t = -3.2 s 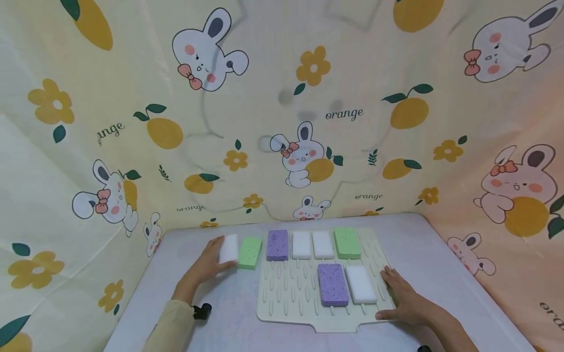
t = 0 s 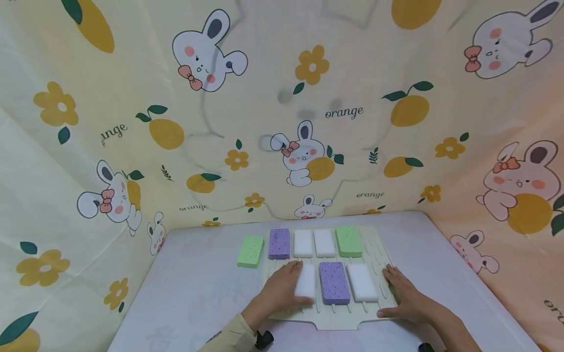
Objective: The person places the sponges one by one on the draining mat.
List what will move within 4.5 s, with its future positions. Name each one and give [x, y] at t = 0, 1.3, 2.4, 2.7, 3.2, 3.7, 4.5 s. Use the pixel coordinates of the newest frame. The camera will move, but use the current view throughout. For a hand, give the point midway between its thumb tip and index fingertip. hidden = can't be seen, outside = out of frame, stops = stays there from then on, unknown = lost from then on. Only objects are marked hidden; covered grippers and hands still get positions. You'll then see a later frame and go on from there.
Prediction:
left hand: [312, 281] [307, 279] [269, 256] [263, 252] [256, 250] [255, 247] [259, 251]

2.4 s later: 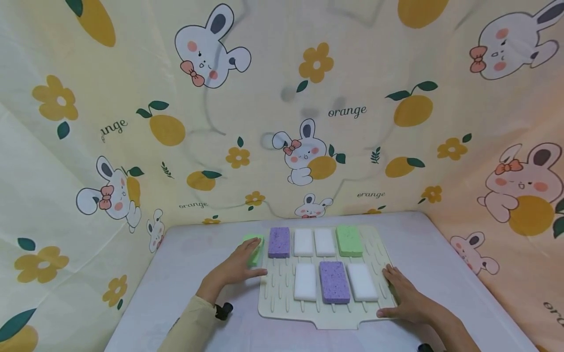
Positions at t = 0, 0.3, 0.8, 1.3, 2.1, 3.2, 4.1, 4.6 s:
green sponge: [254, 249] [254, 249] [254, 249] [254, 249] [252, 249] [256, 250] [266, 264] [274, 274]
left hand: [269, 255] [263, 250] [256, 249] [255, 246] [259, 250] [263, 251] [273, 264] [282, 273]

